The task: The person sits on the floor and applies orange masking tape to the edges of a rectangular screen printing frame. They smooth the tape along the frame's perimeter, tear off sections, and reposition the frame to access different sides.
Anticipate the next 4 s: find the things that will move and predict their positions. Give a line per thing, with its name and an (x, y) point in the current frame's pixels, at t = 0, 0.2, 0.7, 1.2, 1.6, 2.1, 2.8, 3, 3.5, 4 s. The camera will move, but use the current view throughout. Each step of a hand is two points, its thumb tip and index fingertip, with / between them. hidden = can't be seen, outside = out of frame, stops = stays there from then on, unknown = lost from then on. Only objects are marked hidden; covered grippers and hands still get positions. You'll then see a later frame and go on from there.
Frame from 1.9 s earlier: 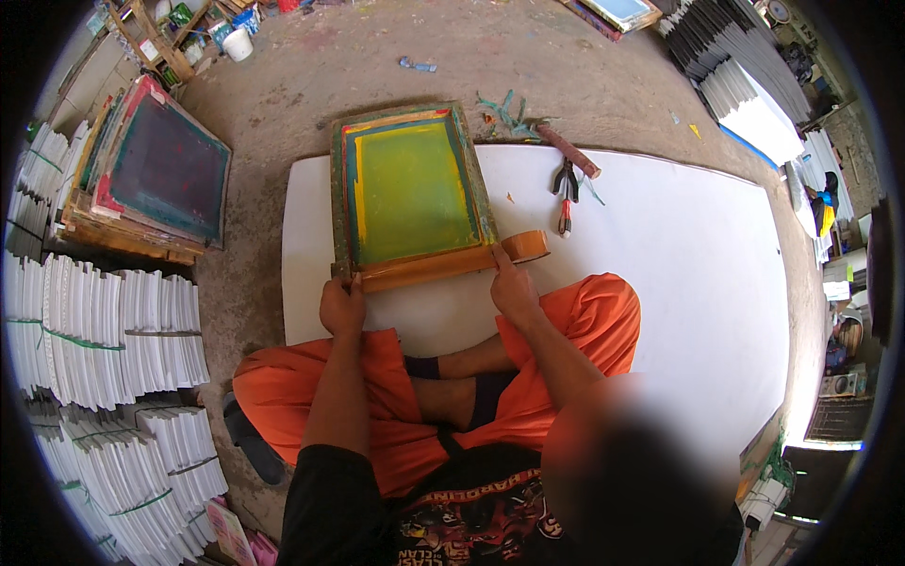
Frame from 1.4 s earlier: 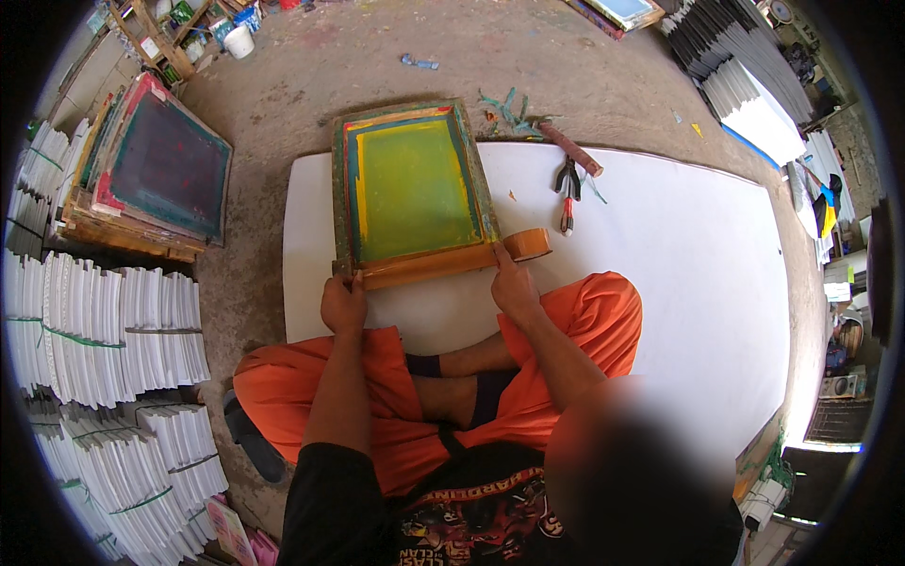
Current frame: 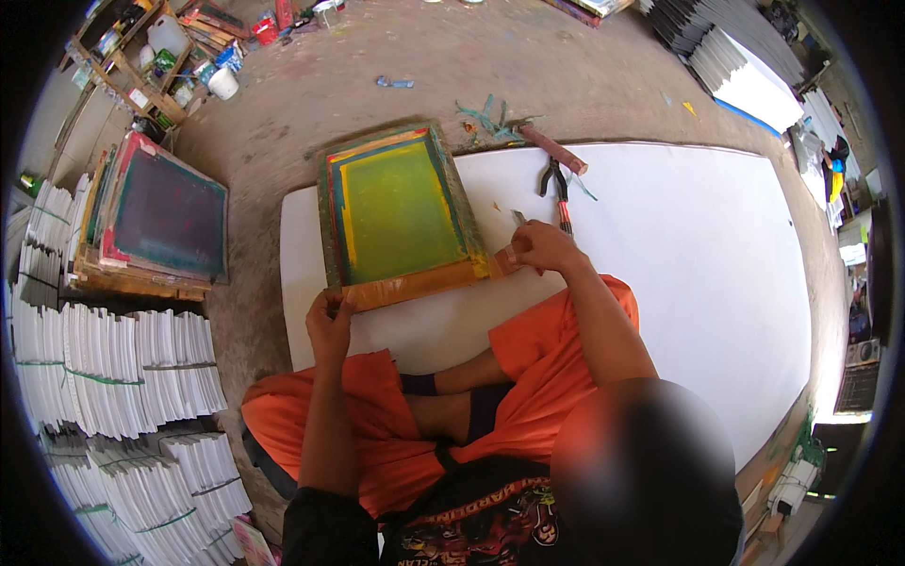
roll of orange-brown tape: (508, 260) (510, 232) (526, 197) stops
strip of orange-brown tape: (413, 284) (414, 283) (401, 275) (390, 264) (396, 246) (397, 259) (398, 261) (401, 265) (403, 264) (407, 272)
red utility knife: (529, 229) (535, 252) (527, 236) stops
left hand: (349, 299)/(345, 304) (354, 288)/(349, 293) (361, 274)/(355, 276) (306, 260)/(301, 262) (312, 261)/(310, 262) (326, 265)/(322, 272) (331, 271)/(323, 277) (332, 279)/(323, 283) (334, 281)/(324, 284) (338, 293)/(335, 289)
right hand: (519, 254)/(523, 239) (522, 239)/(529, 225) (427, 284)/(416, 259) (464, 266)/(464, 258) (476, 232)/(477, 229) (475, 242)/(475, 238) (478, 247)/(479, 240) (476, 250)/(474, 244) (475, 249)/(472, 243) (480, 256)/(478, 251)

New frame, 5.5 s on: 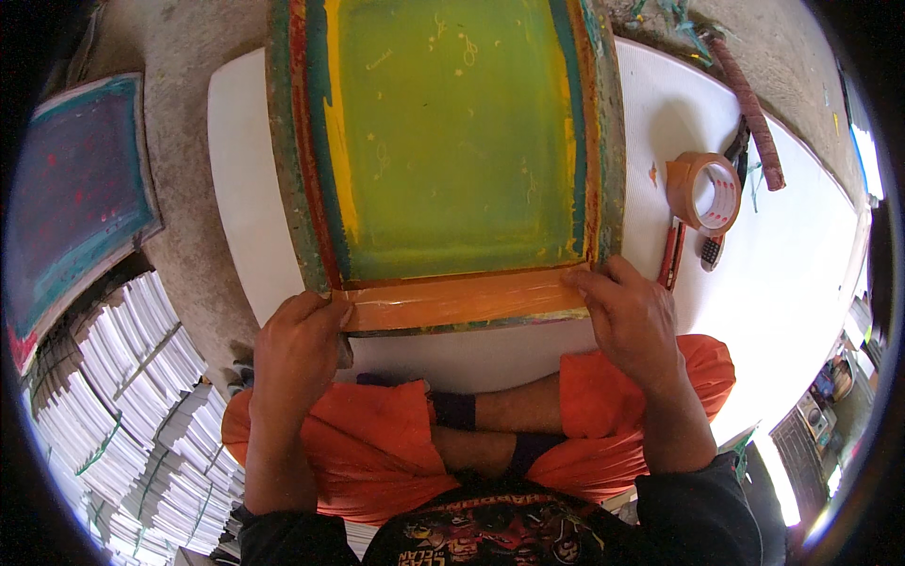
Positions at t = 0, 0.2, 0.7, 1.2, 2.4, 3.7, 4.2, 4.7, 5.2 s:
strip of orange-brown tape: (464, 300) (463, 299) (462, 300) (462, 302) (464, 304) (476, 324) stops
left hand: (336, 318)/(342, 303) (333, 321)/(345, 301) (336, 324)/(347, 304) (334, 329)/(348, 305) (336, 337)/(341, 318) (454, 309)/(451, 274) (424, 287)/(402, 255) (403, 271)/(395, 244) (413, 272)/(417, 242)
right hand: (596, 295)/(582, 281) (595, 295)/(580, 281) (590, 303)/(579, 285) (585, 303)/(580, 288) (598, 316)/(580, 293) (514, 301)/(506, 277) (538, 279)/(537, 256) (535, 270)/(538, 243) (553, 260)/(553, 234)

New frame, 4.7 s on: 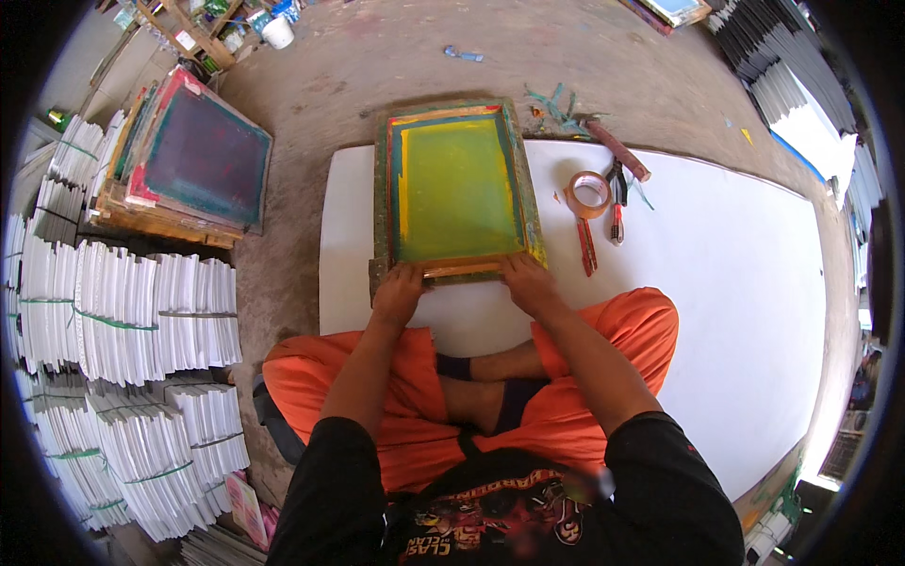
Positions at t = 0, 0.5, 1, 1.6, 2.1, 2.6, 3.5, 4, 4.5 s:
left hand: (423, 285)/(420, 263) (430, 276)/(434, 250) (431, 285)/(428, 257) (414, 314)/(393, 287) (447, 304)/(433, 264) (496, 306)/(487, 261) (463, 308)/(431, 266) (448, 318)/(415, 274) (441, 314)/(409, 275)
right hand: (507, 277)/(506, 259) (516, 267)/(512, 249) (518, 267)/(519, 258) (522, 268)/(521, 257) (532, 239)/(561, 233) (530, 248)/(542, 247) (519, 299)/(509, 257) (532, 301)/(528, 255) (525, 249)/(546, 245)

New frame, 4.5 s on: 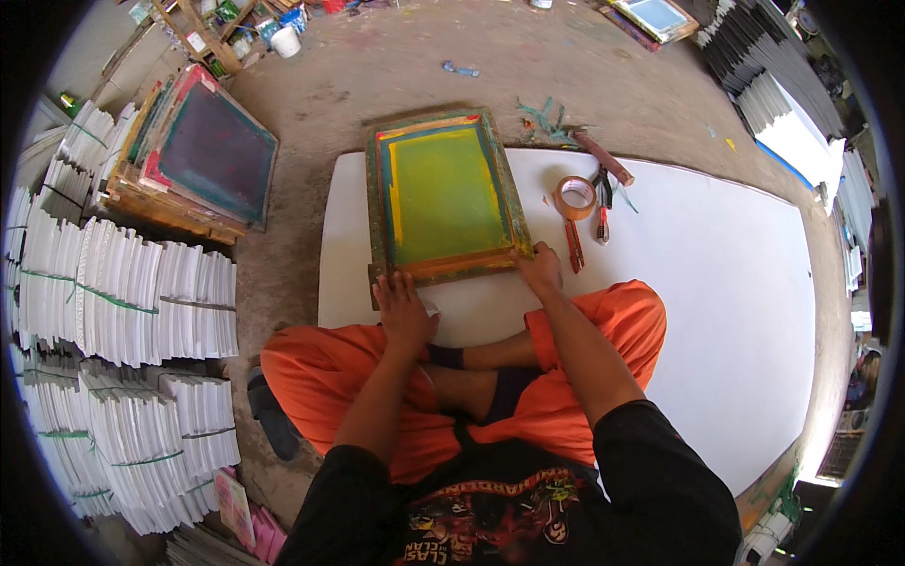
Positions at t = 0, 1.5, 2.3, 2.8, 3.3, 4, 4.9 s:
wooden screen printing frame with green mesh: (444, 194) (444, 194) (444, 194) (443, 198) (430, 205) (427, 206) (444, 218)
strip of orange-brown tape: (457, 265) (457, 265) (457, 265) (453, 268) (387, 266) (357, 248) (357, 225)
left hand: (435, 312)/(405, 274) (432, 310)/(407, 274) (433, 318)/(404, 282) (434, 290)/(420, 307) (367, 252)/(356, 262) (390, 269)/(350, 261) (362, 257)/(349, 259)
right hand: (515, 251)/(535, 248) (521, 293)/(526, 248) (518, 288)/(521, 256) (510, 244)/(528, 236) (447, 288)/(466, 286) (481, 243)/(474, 233) (474, 271)/(476, 263)

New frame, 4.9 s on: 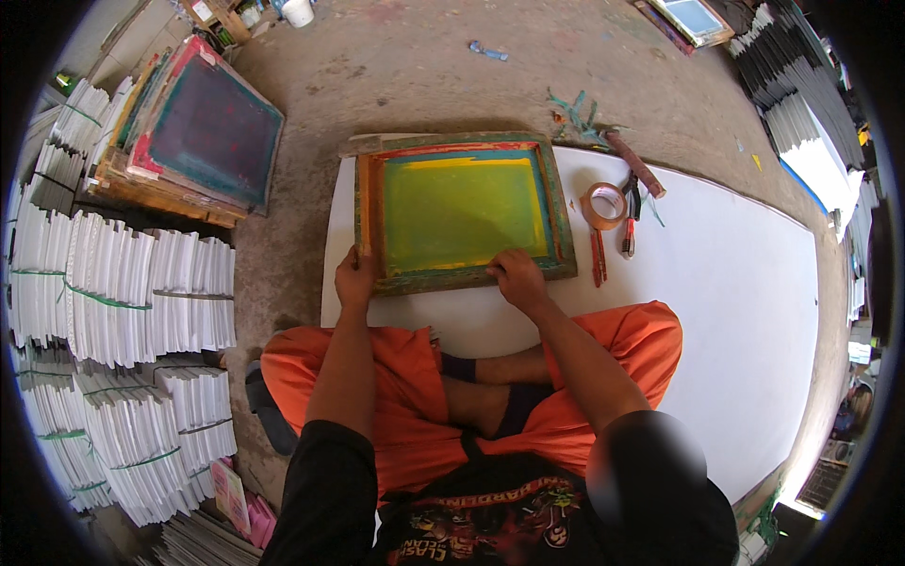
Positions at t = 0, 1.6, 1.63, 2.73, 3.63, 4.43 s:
roll of orange-brown tape: (604, 205) (601, 203) (603, 204) (598, 235) (555, 239) (545, 257)
left hand: (370, 249)/(356, 249) (355, 265)/(345, 264) (354, 261)/(345, 261) (543, 248)/(537, 214) (533, 270)/(510, 237) (518, 262)/(504, 258)
right hand: (490, 272)/(493, 264) (564, 231)/(578, 217) (570, 230)/(583, 215) (626, 271)/(619, 248) (576, 281)/(575, 252) (565, 290)/(563, 265)

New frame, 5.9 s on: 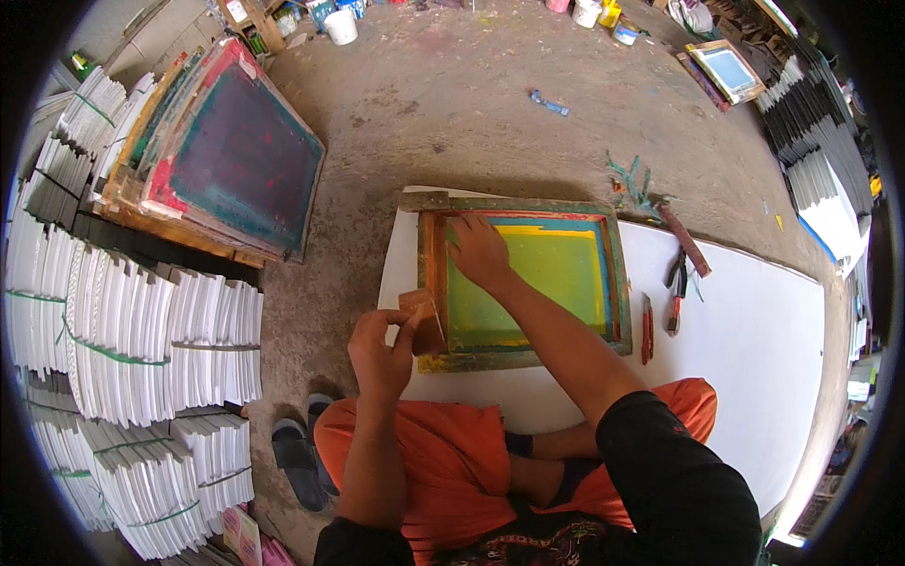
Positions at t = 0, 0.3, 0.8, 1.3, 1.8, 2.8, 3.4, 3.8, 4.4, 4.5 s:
roll of orange-brown tape: (421, 321) (430, 314) (431, 310) (440, 314) (444, 318) (450, 317) stops
left hand: (413, 318)/(403, 319) (425, 318)/(417, 318) (429, 318)/(420, 318) (436, 324)/(427, 321) (440, 321)/(431, 321) (446, 323)/(437, 320) stops
right hand: (451, 246)/(453, 224) (441, 222)/(437, 197) (437, 220)/(438, 202) (434, 214)/(432, 204) (444, 216)/(443, 191) (442, 224)/(441, 191) (436, 222)/(446, 195) (430, 220)/(443, 208) (426, 242)/(429, 218) (422, 241)/(425, 217)

